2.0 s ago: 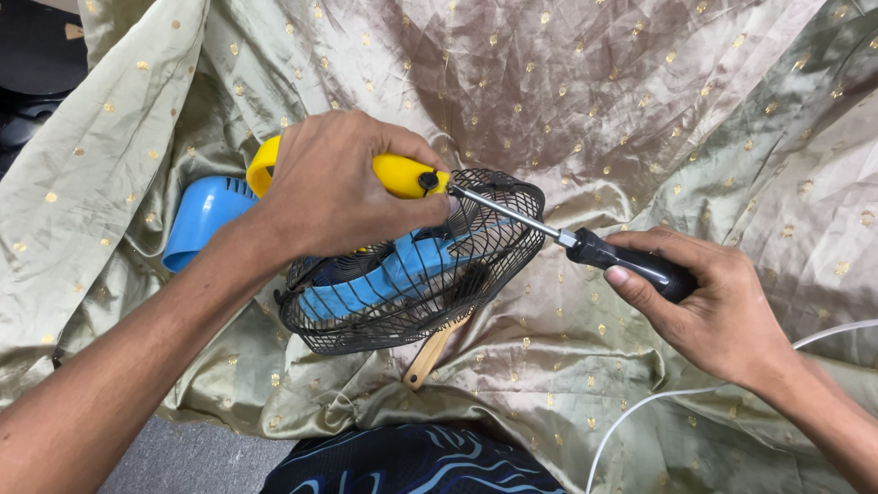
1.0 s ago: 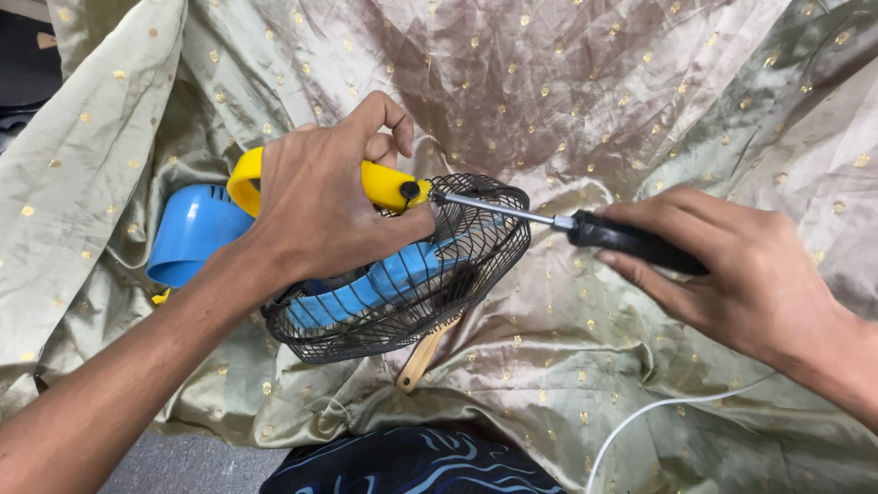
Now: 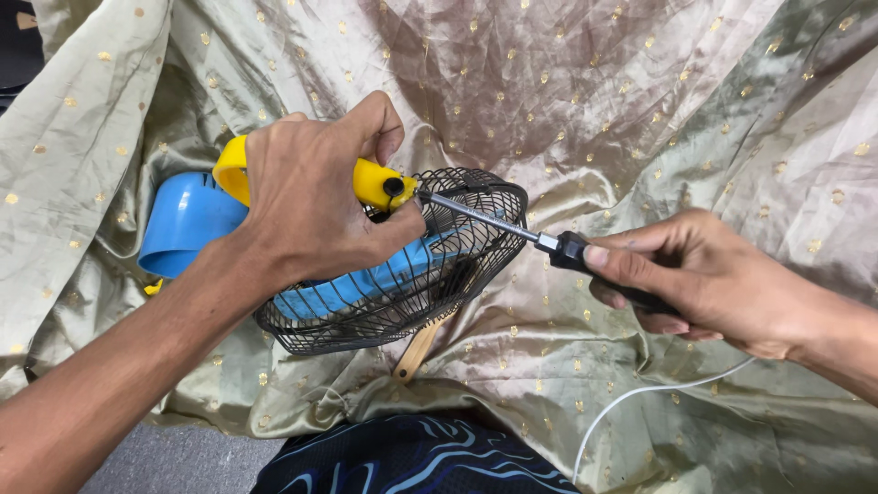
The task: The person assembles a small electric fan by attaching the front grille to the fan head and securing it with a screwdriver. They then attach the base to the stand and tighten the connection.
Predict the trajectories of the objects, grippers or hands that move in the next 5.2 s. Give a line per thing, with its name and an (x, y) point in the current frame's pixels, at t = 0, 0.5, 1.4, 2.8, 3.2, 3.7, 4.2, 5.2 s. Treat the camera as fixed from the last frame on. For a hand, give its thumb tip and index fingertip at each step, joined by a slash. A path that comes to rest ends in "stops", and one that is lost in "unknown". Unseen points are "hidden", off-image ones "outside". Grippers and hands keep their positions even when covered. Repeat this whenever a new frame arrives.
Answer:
small fan with blue blades, black grille and yellow stand: (380, 263) (387, 257) (381, 244) (359, 219) (361, 232) (366, 237) (365, 239) (360, 234)
black-handled screwdriver: (571, 251) (566, 257) (497, 301) (472, 349) stops
left hand: (404, 204)/(372, 161) (438, 186)/(391, 120) (377, 347)/(291, 276) (217, 143)/(279, 141) (247, 219)/(282, 206) (289, 267)/(278, 230) (301, 268)/(285, 232) (302, 282)/(287, 294)
right hand: (600, 266)/(609, 300) (581, 298)/(567, 302) (480, 276)/(481, 243) (450, 197)/(459, 208) (436, 201)/(450, 208) (439, 207)/(438, 231) (439, 208)/(433, 238) (425, 201)/(424, 238)

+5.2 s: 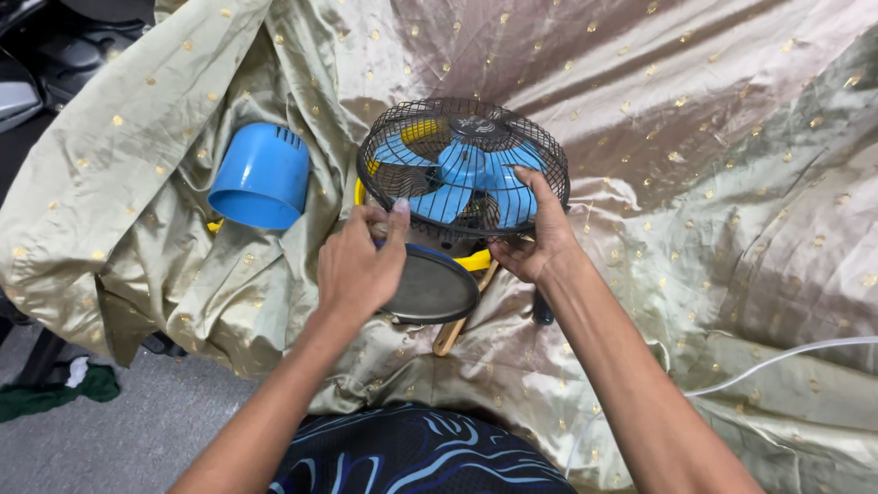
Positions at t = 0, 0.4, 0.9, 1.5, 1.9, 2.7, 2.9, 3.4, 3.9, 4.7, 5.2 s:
small fan with blue blades, black grille and yellow stand: (456, 189) (467, 189) (416, 160) (419, 158) (403, 163) (429, 179) (432, 183) (427, 180) (431, 181) (419, 168) (419, 168)
small yellow plastic clip with screw: (214, 225) (214, 225) (214, 225) (214, 225) (214, 225) (228, 222) (226, 220) (344, 235) (407, 229) (391, 223) (392, 228)
left hand: (403, 212)/(381, 226) (286, 194)/(305, 228) (281, 256)/(307, 247) (291, 244)/(299, 252) (303, 252)/(314, 254) (229, 233)/(228, 214) (221, 229)/(214, 217) (333, 246)/(346, 230) (400, 225)/(407, 224) (377, 220)/(367, 213) (382, 219)/(375, 212)
right hand: (520, 172)/(503, 214) (558, 158)/(524, 177) (492, 113)/(464, 131) (485, 113)/(461, 130) (457, 141)/(445, 152) (506, 162)/(484, 171) (505, 162)/(483, 172) (500, 160)/(480, 170) (502, 161)/(484, 170) (478, 152)/(464, 161) (476, 149)/(460, 160)

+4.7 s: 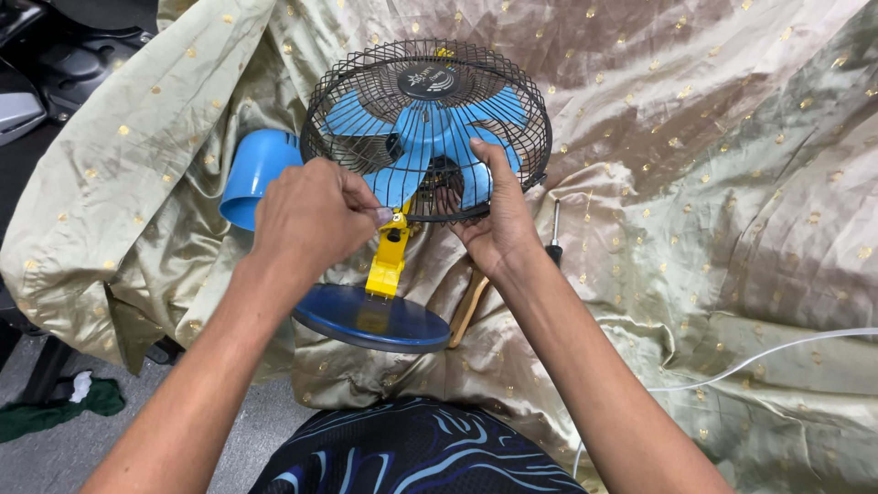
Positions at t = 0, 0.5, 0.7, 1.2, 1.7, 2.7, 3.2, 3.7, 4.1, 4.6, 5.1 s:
small fan with blue blades, black grille and yellow stand: (420, 165) (419, 164) (419, 163) (421, 164) (420, 165) (407, 160) (399, 159) stops
black-handled screwdriver: (554, 251) (554, 251) (554, 251) (554, 251) (554, 251) (554, 251) (554, 251) (554, 251) (544, 245) (579, 225) (591, 95)
small yellow plastic clip with screw: (395, 220) (398, 223) (398, 226) (397, 225) (398, 230) (381, 221) (378, 215) (378, 215) (375, 217) (374, 218) (374, 225)
left hand: (381, 218)/(371, 211) (386, 216)/(379, 209) (393, 220)/(383, 217) (402, 238)/(407, 204) (397, 230)/(399, 218) (396, 229)/(374, 210) (389, 220)/(366, 209) (388, 221)/(363, 212) (387, 222)/(362, 216) (387, 221)/(361, 218) (390, 229)/(364, 223)
right hand: (477, 145)/(463, 156) (475, 143)/(459, 155) (475, 142)/(458, 154) (474, 142)/(459, 153) (472, 144)/(460, 153) (473, 150)/(446, 171) (523, 286)/(558, 262) (578, 265)/(588, 246) (537, 301)/(527, 266) (576, 248)/(579, 217) (681, 24)/outside

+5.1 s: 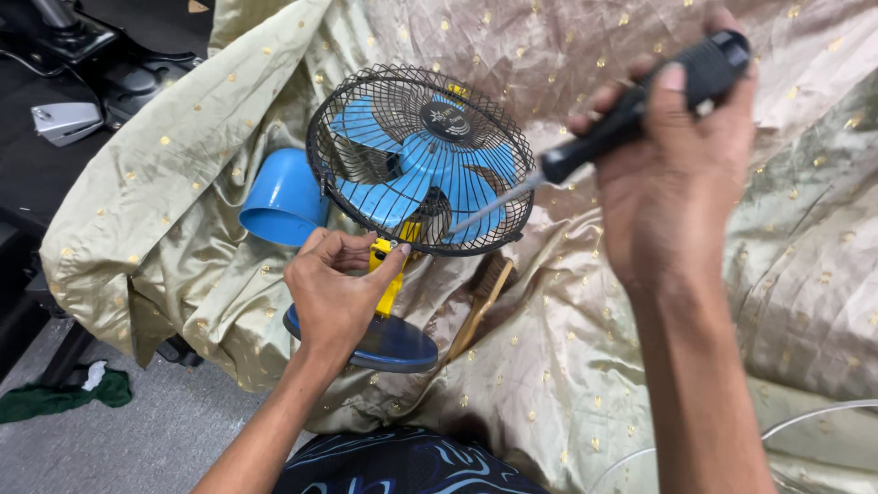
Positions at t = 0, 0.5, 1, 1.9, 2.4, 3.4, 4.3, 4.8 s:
small fan with blue blades, black grille and yellow stand: (414, 189) (395, 191) (397, 191) (401, 193) (398, 192) (405, 190) (397, 187) (409, 191)
black-handled screwdriver: (590, 145) (448, 147) (453, 146) (428, 136) (408, 136) (422, 131) (414, 116) (445, 127)
right hand: (678, 87)/(716, 40) (455, 91)/(510, 20) (464, 90)/(521, 18) (434, 91)/outside (401, 85)/(456, 9) (399, 87)/(479, 8) (398, 101)/outside (466, 73)/outside

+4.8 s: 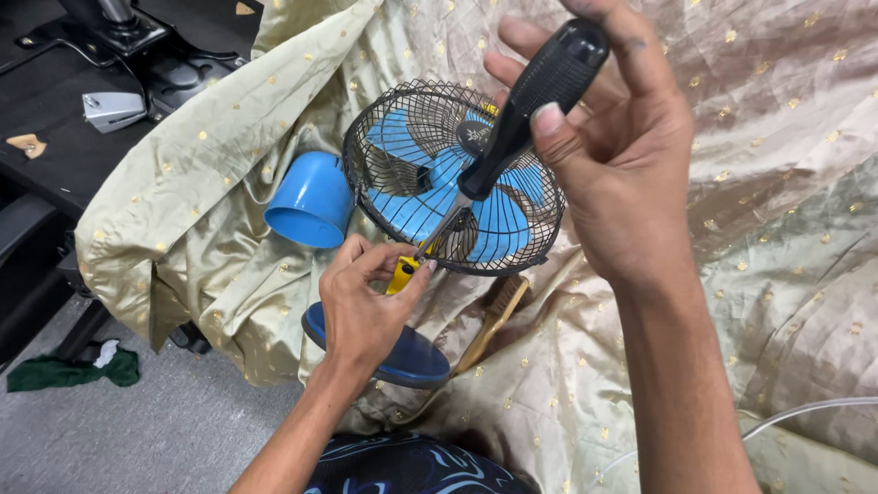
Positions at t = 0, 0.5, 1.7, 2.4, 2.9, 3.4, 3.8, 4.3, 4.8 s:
black-handled screwdriver: (497, 155) (546, 279) (558, 218) (489, 169) (467, 167) (468, 167) (470, 160) (482, 162) (469, 171)
right hand: (522, 104)/outside (545, 242)/(563, 188) (600, 194)/(685, 162) (482, 157)/(553, 53) (436, 158)/(504, 31) (442, 139)/(524, 47) (441, 129)/(514, 54) (457, 115)/(518, 64) (452, 157)/(497, 40)

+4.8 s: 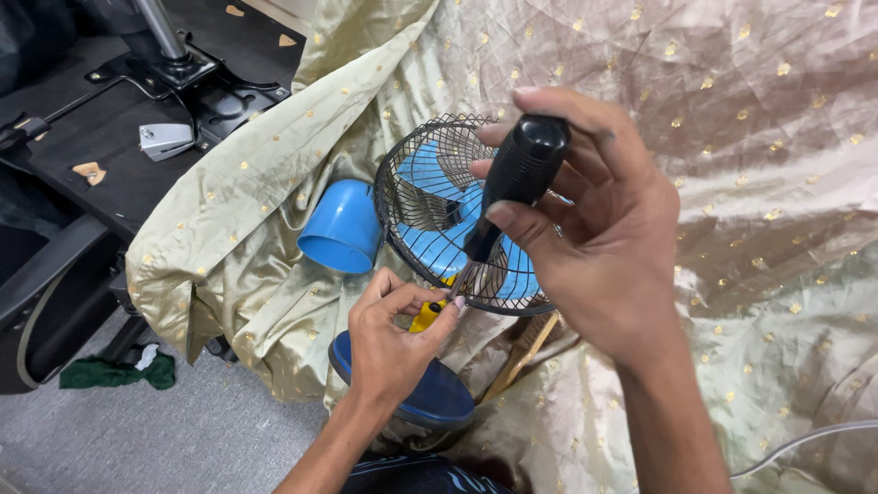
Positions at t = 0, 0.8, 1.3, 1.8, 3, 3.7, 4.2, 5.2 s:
small fan with blue blades, black grille and yellow stand: (453, 239) (453, 237) (454, 239) (464, 237) (479, 253) (479, 258) (467, 256) (466, 252)
black-handled screwdriver: (495, 220) (486, 210) (492, 209) (502, 214) (502, 206) (509, 211) (477, 239) (486, 227)
left hand: (455, 306)/(441, 291) (454, 304)/(439, 298) (449, 306)/(431, 297) (451, 305)/(435, 293) (470, 310)/(438, 317) (484, 337)/(468, 345) (482, 315)/(464, 319) (474, 319)/(463, 309)
right hand: (478, 205)/(529, 90) (466, 172)/(553, 116) (471, 196)/(551, 113) (460, 165)/(486, 147) (495, 51)/(509, 115) (529, 101)/(523, 168) (472, 184)/(518, 204) (513, 98)/(524, 161)

